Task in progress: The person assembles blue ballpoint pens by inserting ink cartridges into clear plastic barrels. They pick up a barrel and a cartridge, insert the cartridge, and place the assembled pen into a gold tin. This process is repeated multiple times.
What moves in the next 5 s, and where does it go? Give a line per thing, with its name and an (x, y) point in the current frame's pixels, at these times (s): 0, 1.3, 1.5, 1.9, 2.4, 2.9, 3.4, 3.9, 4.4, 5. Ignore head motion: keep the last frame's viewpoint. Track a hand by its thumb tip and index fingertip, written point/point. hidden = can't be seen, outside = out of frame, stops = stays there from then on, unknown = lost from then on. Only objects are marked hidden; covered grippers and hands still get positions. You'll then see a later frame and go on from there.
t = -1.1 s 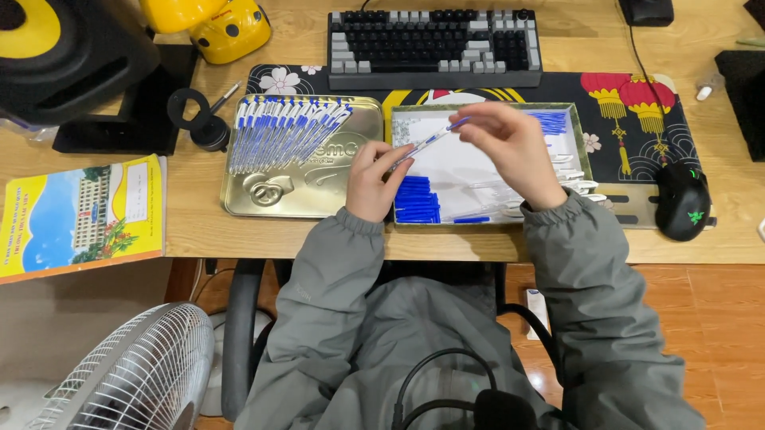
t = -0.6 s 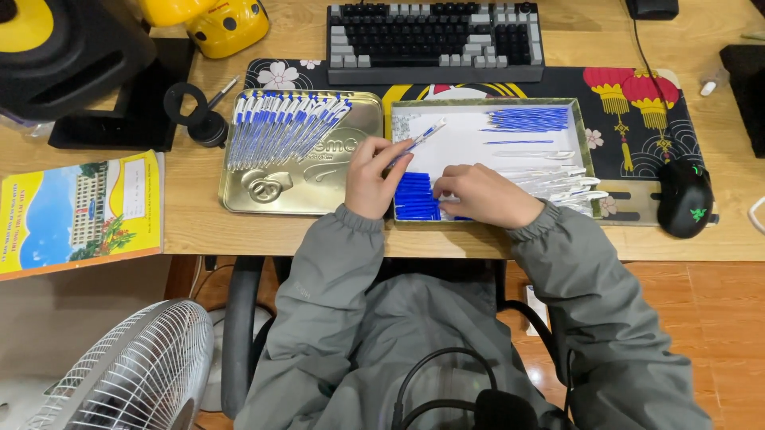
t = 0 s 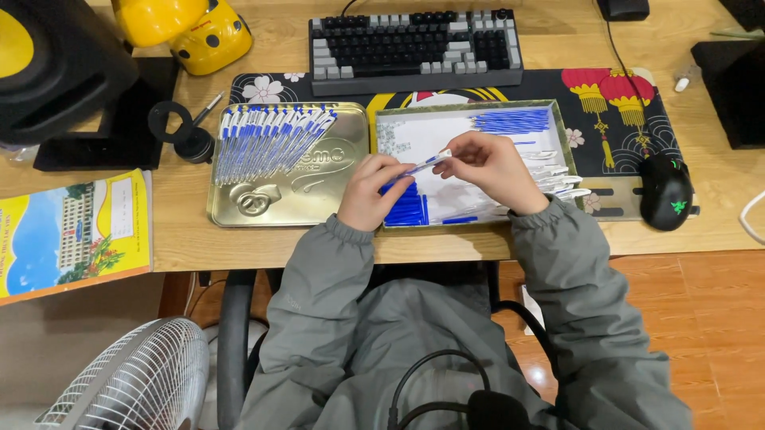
clear ballpoint pen barrel with white clip: (416, 170) (412, 161) (410, 160) (412, 159) (411, 161) (418, 188) (427, 197) (424, 200) (427, 201) (428, 193)
left hand: (411, 178)/(413, 167) (402, 170)/(403, 157) (401, 170)/(403, 157) (401, 171)/(403, 158) (399, 171)/(403, 158) (385, 203)/(412, 182) (391, 211)/(419, 189) (397, 215)/(422, 196) (394, 214)/(421, 196) (405, 201)/(420, 193)
right hand: (443, 167)/(441, 157) (478, 127)/(476, 117) (470, 130)/(469, 119) (460, 142)/(458, 130) (453, 169)/(446, 137) (486, 209)/(477, 179) (472, 223)/(464, 194) (499, 215)/(495, 185) (479, 223)/(466, 204) (496, 207)/(481, 191)

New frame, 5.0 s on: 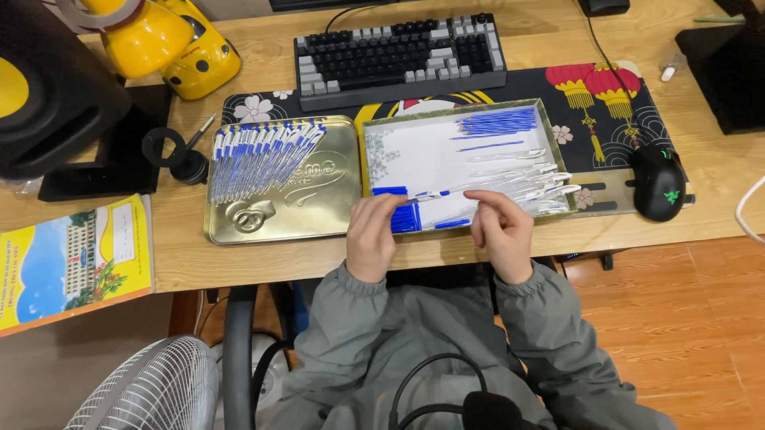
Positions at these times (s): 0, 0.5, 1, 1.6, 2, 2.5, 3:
clear ballpoint pen barrel with white clip: (412, 198) (392, 173) (386, 178) (385, 180) (386, 178) (387, 176) (331, 186)
left hand: (391, 208)/(405, 199) (406, 198)/(389, 173) (382, 176)/(377, 155) (341, 167)/(349, 159) (341, 168)/(346, 160) (342, 169)/(343, 163) (289, 159)/(294, 153)
right hand: (482, 208)/(466, 193) (408, 220)/(406, 211) (411, 215)/(407, 209) (430, 197)/(422, 195) (432, 190)/(425, 189) (435, 183)/(429, 182) (457, 180)/(452, 171)

